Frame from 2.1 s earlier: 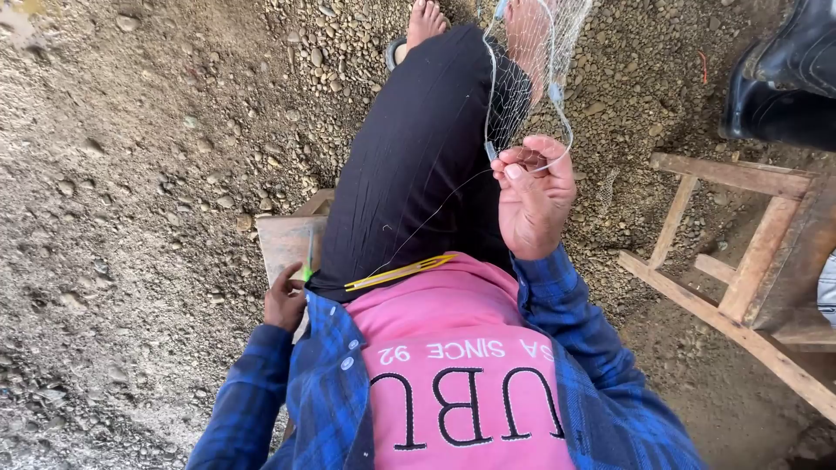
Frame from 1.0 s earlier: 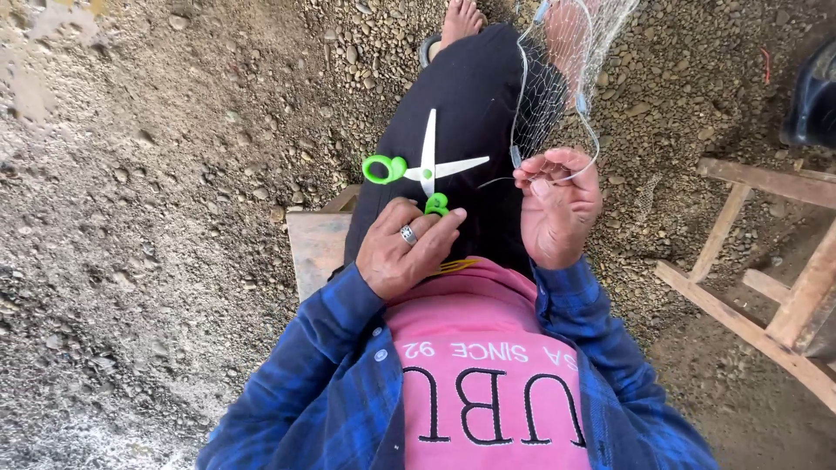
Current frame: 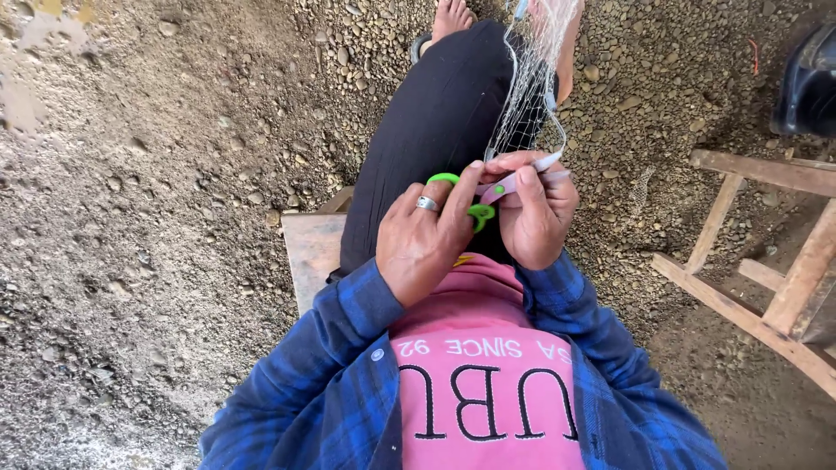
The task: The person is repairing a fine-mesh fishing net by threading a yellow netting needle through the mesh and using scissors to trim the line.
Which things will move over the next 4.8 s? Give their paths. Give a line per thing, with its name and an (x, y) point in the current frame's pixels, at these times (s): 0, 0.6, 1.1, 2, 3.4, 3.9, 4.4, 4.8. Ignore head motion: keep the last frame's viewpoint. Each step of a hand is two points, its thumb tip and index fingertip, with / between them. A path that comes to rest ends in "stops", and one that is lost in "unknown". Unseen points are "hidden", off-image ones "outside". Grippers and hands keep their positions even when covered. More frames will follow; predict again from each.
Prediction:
green-handled scissors: (498, 189) (426, 165) (450, 162) (465, 171) (328, 123) (323, 130) (354, 137) (450, 101)
fine-mesh fishing net with weighted line: (533, 81) (548, 89) (550, 95) (547, 97) (485, 78) (471, 92) (521, 93) (591, 109)
left hand: (466, 206)/(479, 167) (388, 169)/(407, 144) (410, 143)/(438, 132) (432, 152)/(452, 145) (365, 147)/(352, 118) (356, 153)/(345, 128) (394, 163)/(376, 131) (495, 135)/(475, 110)
right hand: (530, 169)/(508, 165) (566, 163)/(549, 156) (569, 167)/(552, 160) (567, 172)/(548, 166) (571, 134)/(565, 130) (522, 153)/(518, 147) (541, 185)/(535, 186) (596, 198)/(592, 194)

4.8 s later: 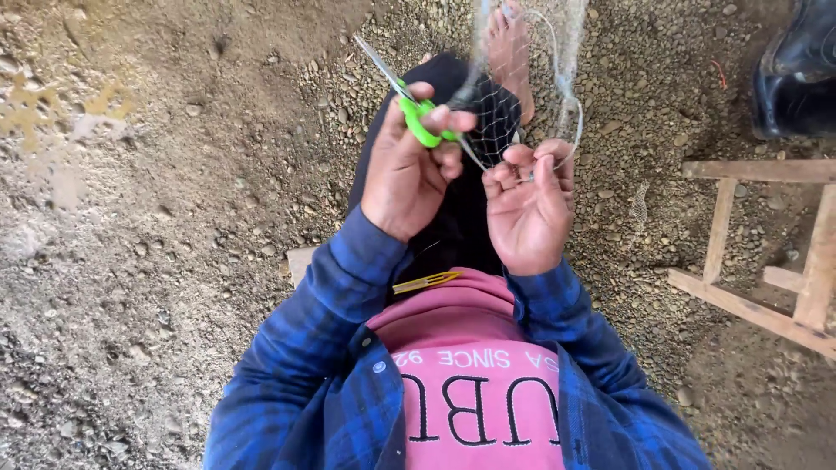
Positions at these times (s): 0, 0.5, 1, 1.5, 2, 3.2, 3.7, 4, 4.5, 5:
green-handled scissors: (404, 91) (357, 127) (368, 139) (382, 156) (401, 193) (454, 277) (462, 283) (465, 287) (449, 270) (462, 289)
fine-mesh fishing net with weighted line: (522, 81) (464, 93) (463, 106) (467, 136) (496, 191) (522, 203) (522, 207) (525, 216) (532, 211) (548, 206)
left hand: (445, 114)/(428, 98) (409, 148)/(378, 127) (418, 161)/(388, 139) (429, 185)/(403, 160) (434, 219)/(416, 206) (427, 294)/(445, 267) (431, 295)/(454, 276) (433, 299)/(456, 280) (423, 297)/(442, 267) (429, 304)/(457, 280)
right hand: (546, 161)/(542, 158) (505, 182)/(491, 145) (480, 183)/(489, 160) (486, 211)/(483, 197) (521, 243)/(525, 239) (526, 250)/(528, 240) (523, 254)/(525, 240) (521, 261)/(524, 249) (542, 252)/(540, 240) (560, 252)/(556, 241)

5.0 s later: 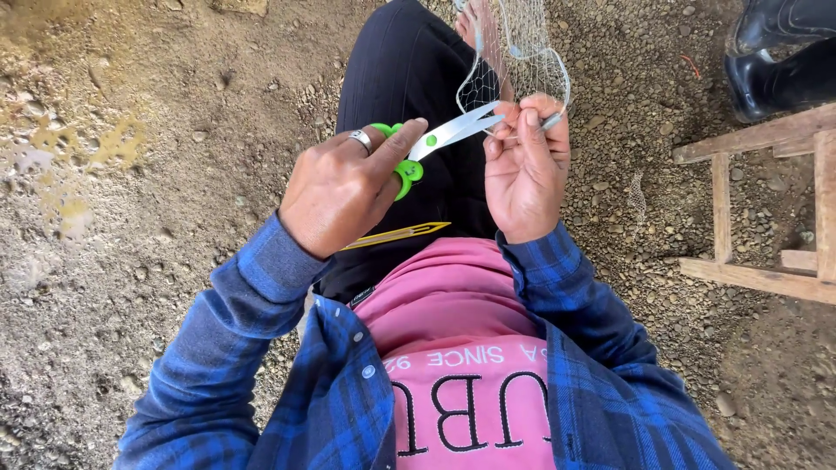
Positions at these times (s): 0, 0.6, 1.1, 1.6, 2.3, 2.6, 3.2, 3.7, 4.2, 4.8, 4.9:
green-handled scissors: (430, 140) (441, 116) (453, 111) (448, 104) (457, 95) (461, 106) (464, 110) (383, 57) (347, 170) (315, 268) (311, 281)
yellow netting needle: (395, 235) (395, 235) (395, 235) (395, 235) (395, 235) (395, 235) (395, 235) (395, 235) (395, 235) (405, 227) (415, 225)
fine-mesh fishing net with weighted line: (512, 60) (525, 53) (536, 47) (529, 45) (527, 47) (523, 52) (519, 53) (548, 51) (585, 46) (554, 53) (558, 53)
left hand: (398, 166)/(422, 123) (389, 121)/(429, 89) (381, 107)/(437, 81) (380, 96)/(435, 75) (393, 78)/(443, 60) (395, 95)/(450, 72) (399, 102)/(451, 78) (370, 74)/(380, 25) (326, 277)/(321, 259) (405, 241)/(393, 243) (396, 238)/(394, 234)
right hand: (532, 114)/(527, 105) (549, 98)/(544, 98) (556, 95)/(554, 91) (551, 87)/(542, 84) (547, 87)/(533, 82) (545, 90)/(529, 83) (541, 91)/(527, 86) (573, 79)/(562, 74) (615, 74)/(612, 71) (584, 96)/(582, 92) (582, 107)/(580, 99)

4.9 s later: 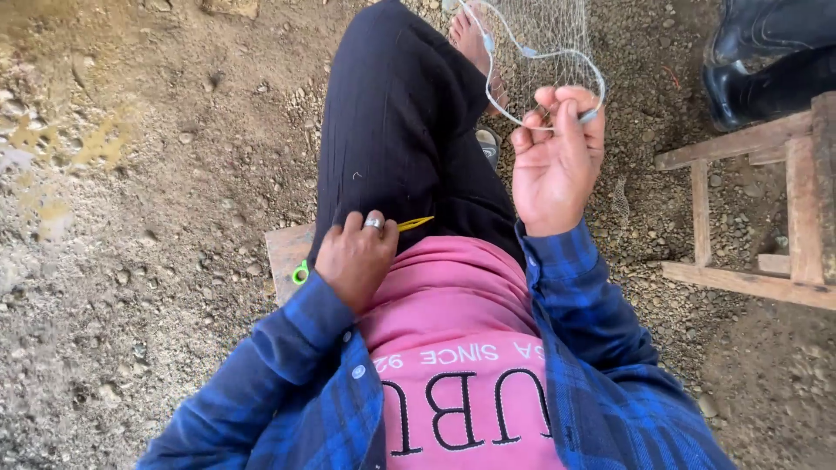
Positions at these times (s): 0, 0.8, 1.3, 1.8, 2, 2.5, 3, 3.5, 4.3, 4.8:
yellow netting needle: (405, 226) (437, 110) (492, 115) (502, 114) (497, 112) (508, 112) (546, 123) (651, 287) (648, 292) (661, 306)
fine-mesh fishing net with weighted line: (543, 55) (531, 35) (539, 44) (548, 43) (547, 43) (537, 44) (537, 41) (539, 52) (545, 55) (538, 58)
left hand: (386, 237)/(384, 233) (430, 134)/(436, 59) (462, 127)/(490, 110) (472, 127)/(499, 108) (465, 125)/(491, 109) (473, 124)/(500, 106) (559, 143)/(580, 107) (661, 287)/(670, 301) (654, 286)/(671, 301) (674, 308)/(685, 321)
right hand: (567, 107)/(565, 99) (568, 104)/(559, 94) (575, 118)/(566, 111) (581, 115)/(572, 107) (585, 113)/(575, 108) (580, 114)/(569, 108) (567, 121)/(571, 112) (557, 127)/(570, 101) (554, 117)/(571, 105) (554, 114)/(567, 105)

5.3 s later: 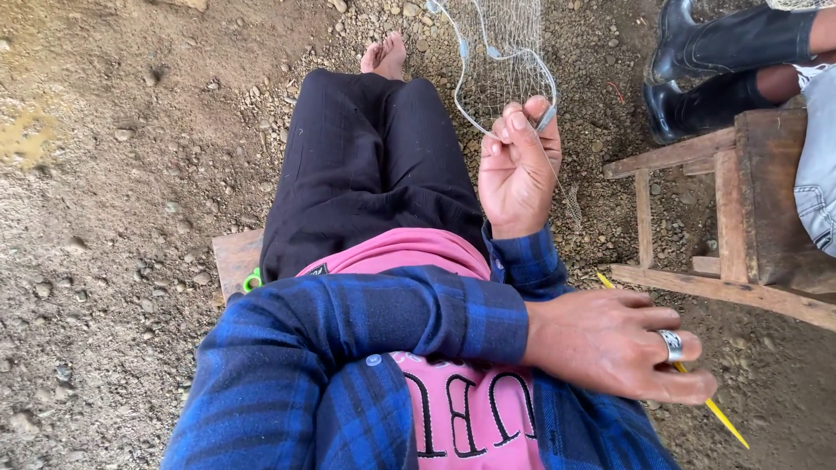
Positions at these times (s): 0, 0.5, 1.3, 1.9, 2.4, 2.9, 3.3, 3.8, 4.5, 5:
yellow netting needle: (675, 362) (705, 413) (440, 127) (455, 117) (505, 80) (385, 96) (410, 165) (331, 218) (393, 242) (417, 141)
fine-mesh fishing net with weighted line: (500, 60) (501, 59) (470, 58) (470, 48) (478, 22) (457, 49) (443, 58) (447, 56) (451, 63) (468, 60)
left hand: (689, 371)/(705, 380) (677, 394)/(733, 419) (399, 137)/(435, 119) (422, 137)/(448, 117) (496, 88)/(497, 76) (440, 90)/(453, 98) (494, 226)/(491, 218) (301, 230)/(334, 205) (422, 247)/(424, 242) (394, 154)/(418, 125)
right hand: (513, 121)/(533, 108) (509, 111)/(528, 96) (480, 126)/(486, 88) (479, 121)/(504, 62) (469, 109)/(512, 62) (470, 115)/(484, 50) (446, 126)/(463, 57) (451, 127)/(466, 58) (460, 135)/(467, 67) (480, 135)/(504, 69)

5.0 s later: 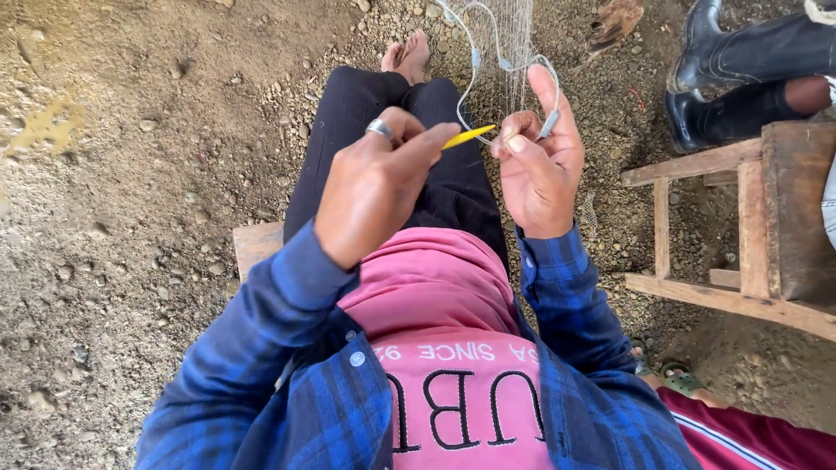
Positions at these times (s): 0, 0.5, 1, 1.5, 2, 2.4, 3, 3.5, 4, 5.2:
yellow netting needle: (451, 141) (456, 136) (528, 93) (411, 88) (412, 107) (438, 186) (386, 217) (456, 270) (517, 42) (536, 152)
fine-mesh fishing net with weighted line: (503, 63) (513, 44) (522, 32) (491, 48) (491, 53) (489, 61) (504, 60) (493, 65) (524, 78) (503, 52)
left hand: (428, 154)/(453, 126) (464, 143)/(502, 108) (511, 106)/(519, 85) (466, 83)/(476, 109) (486, 138)/(475, 139) (489, 240)/(480, 236) (364, 224)/(394, 205) (494, 301)/(509, 294) (440, 97)/(480, 41) (515, 146)/(526, 135)
right hand: (512, 138)/(538, 72) (511, 126)/(560, 59) (500, 105)/(567, 61) (505, 128)/(511, 58) (499, 124)/(519, 56) (489, 132)/(512, 60) (504, 120)/(529, 54) (499, 153)/(522, 85) (539, 138)/(553, 82) (518, 134)/(541, 87)

